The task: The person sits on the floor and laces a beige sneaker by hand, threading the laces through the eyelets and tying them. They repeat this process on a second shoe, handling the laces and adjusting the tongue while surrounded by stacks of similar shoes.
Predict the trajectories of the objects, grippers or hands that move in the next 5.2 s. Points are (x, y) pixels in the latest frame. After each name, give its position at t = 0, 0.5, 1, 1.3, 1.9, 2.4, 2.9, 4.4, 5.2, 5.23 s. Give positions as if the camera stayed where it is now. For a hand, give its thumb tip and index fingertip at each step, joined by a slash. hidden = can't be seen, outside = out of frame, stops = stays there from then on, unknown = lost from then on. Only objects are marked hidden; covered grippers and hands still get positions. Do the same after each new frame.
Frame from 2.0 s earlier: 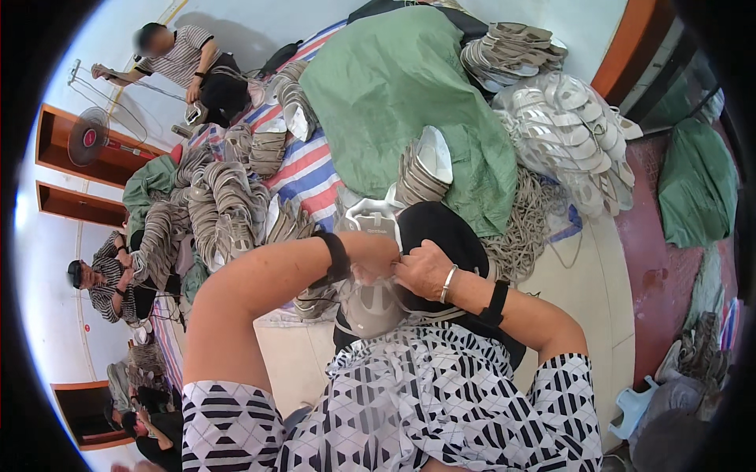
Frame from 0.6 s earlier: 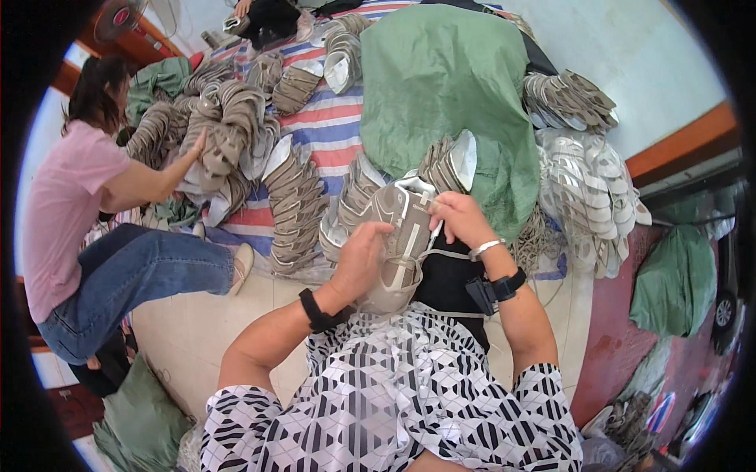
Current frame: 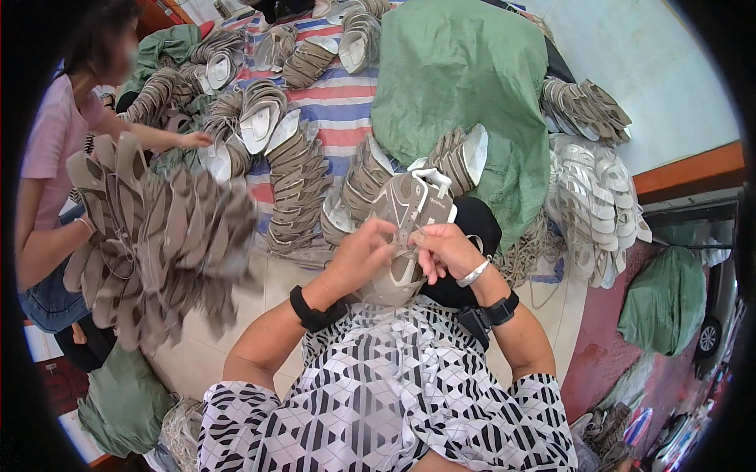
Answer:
beige sneaker upper: (404, 236) (406, 234) (406, 235) (411, 231) (406, 235) (410, 233) (427, 233) (368, 247) (406, 239) (406, 238)
beige shoelace: (404, 248) (402, 248) (401, 248) (404, 248) (403, 249) (404, 240) (445, 230) (489, 223) (440, 249) (440, 248)
left hand: (389, 245)/(390, 246) (388, 246)/(381, 242) (389, 246)/(380, 245) (395, 247)/(388, 244) (394, 243)/(400, 228) (392, 244)/(396, 230) (447, 205)/(449, 216) (477, 218)/(478, 241) (404, 257)/(394, 247) (405, 257)/(396, 247)
right hand: (416, 231)/(411, 246) (418, 239)/(407, 245) (416, 244)/(403, 246) (418, 249)/(403, 246) (406, 250)/(407, 249) (410, 228)/(410, 231) (468, 184)/(459, 191) unknown

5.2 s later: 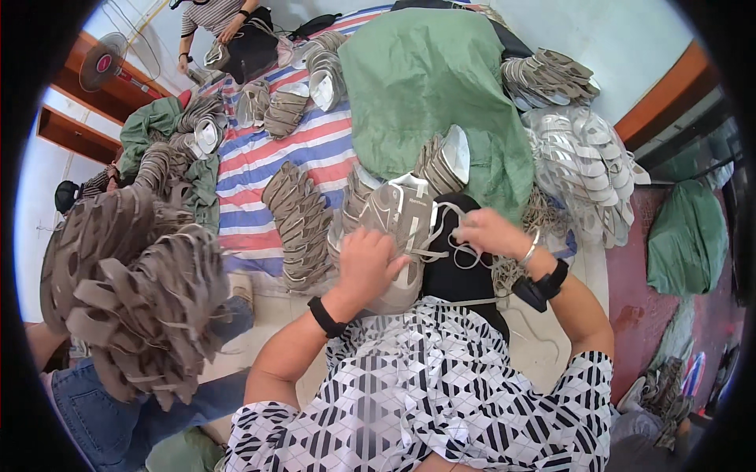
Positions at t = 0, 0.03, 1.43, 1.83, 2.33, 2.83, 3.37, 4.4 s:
beige shoelace: (435, 245) (434, 245) (429, 262) (430, 242) (429, 212) (430, 222) (421, 237) (397, 246)
left hand: (402, 261)/(389, 253) (402, 261)/(390, 252) (403, 266)/(405, 249) (401, 274)/(391, 235) (398, 275)/(388, 235) (398, 255)/(396, 246) (380, 239)/(379, 234) (172, 243)/(169, 249)
right hand: (456, 232)/(462, 241) (452, 237)/(458, 245) (447, 301)/(452, 300) (469, 180)/(480, 196) (477, 47)/(485, 64) (490, 89)/(507, 117) (537, 37)/(536, 74) (610, 321)/(606, 320)

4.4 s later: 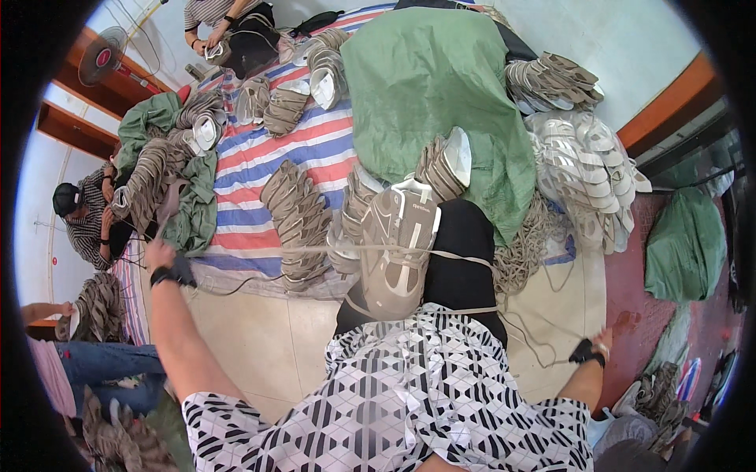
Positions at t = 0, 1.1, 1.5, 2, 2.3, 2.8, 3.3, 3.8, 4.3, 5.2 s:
beige shoelace: (398, 250) (405, 257) (407, 258) (408, 258) (408, 259) (410, 257) (410, 256) (413, 256) (412, 256) (402, 256)
left hand: (169, 243)/(166, 249) (384, 261)/(378, 265) (387, 257)/(385, 265) (392, 236)/(398, 238) (392, 247)/(385, 250) (388, 250)/(385, 259) (394, 248)/(387, 242) (377, 255)/(390, 238) (408, 232)/(401, 232) (404, 217)/(405, 206)
right hand: (607, 327)/(603, 326) (434, 260)/(440, 261) (434, 263)/(438, 260) (432, 262)/(433, 255) (431, 255)/(434, 252) (464, 201)/(457, 204) (441, 228)/(431, 232) (448, 229)/(440, 231) (453, 226)/(445, 226) (414, 237)/(406, 244)

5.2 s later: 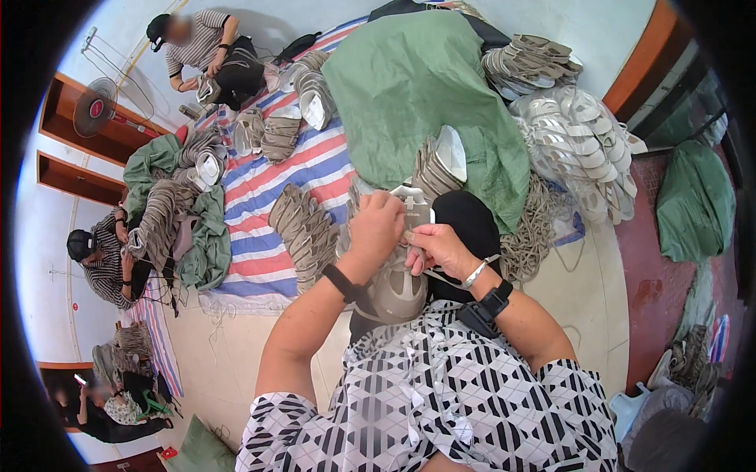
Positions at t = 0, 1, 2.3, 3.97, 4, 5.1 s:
left hand: (399, 219)/(398, 208) (422, 187)/(429, 203) (380, 264)/(386, 257) (363, 210)/(365, 210) (363, 206)/(366, 206) (287, 245)/(294, 255)
right hand: (410, 236)/(405, 244) outside/(494, 1) (444, 218)/(446, 230) (429, 271)/(431, 261) (428, 273)/(431, 261) (493, 257)/(494, 268)

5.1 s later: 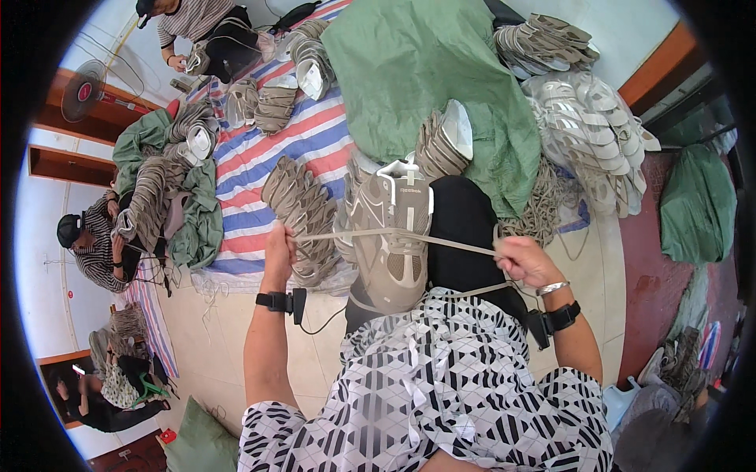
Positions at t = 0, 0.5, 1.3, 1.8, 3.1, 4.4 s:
left hand: (280, 224)/(288, 234) (369, 213)/(374, 202) (387, 226)/(386, 235) (388, 220)/(386, 230) (388, 231)/(394, 216) (253, 159)/(261, 153)
right hand: (502, 245)/(502, 257) (454, 216)/(451, 212) (447, 230)/(452, 232) (444, 234)/(443, 240) (440, 222)/(445, 222) (648, 155)/(645, 160)

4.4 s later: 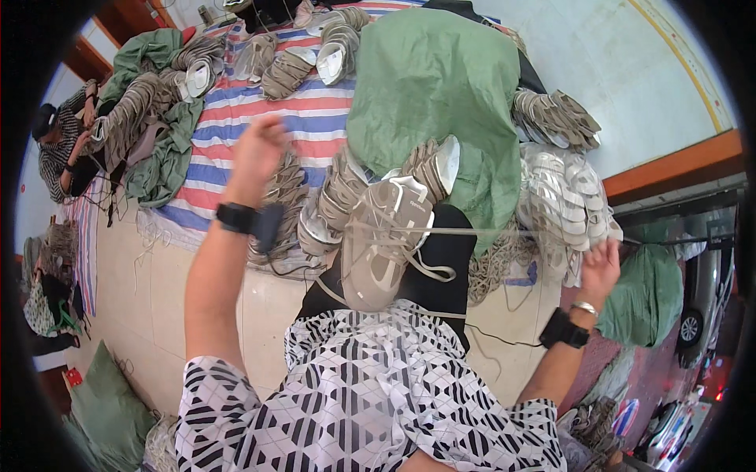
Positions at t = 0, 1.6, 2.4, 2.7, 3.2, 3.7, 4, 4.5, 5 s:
beige shoelace: (392, 236) (392, 237) (394, 234) (375, 236) (393, 237) (392, 237) (389, 238) stops
left hand: (269, 115)/(279, 112) (368, 220)/(364, 215) (254, 124)/(251, 132) (249, 186)/(254, 198) (360, 204)/(367, 204) (369, 215)/(369, 221) (367, 222)/(365, 227) (380, 221)/(372, 217) (370, 220)/(377, 209)
right hand: (615, 241)/(611, 244) (405, 271)/(401, 279) (447, 226)/(440, 229) (468, 287)/(465, 298) (439, 243)/(439, 241) (422, 245)/(427, 246) (420, 241)/(423, 244) (423, 247)/(423, 245) (424, 242)/(422, 237)

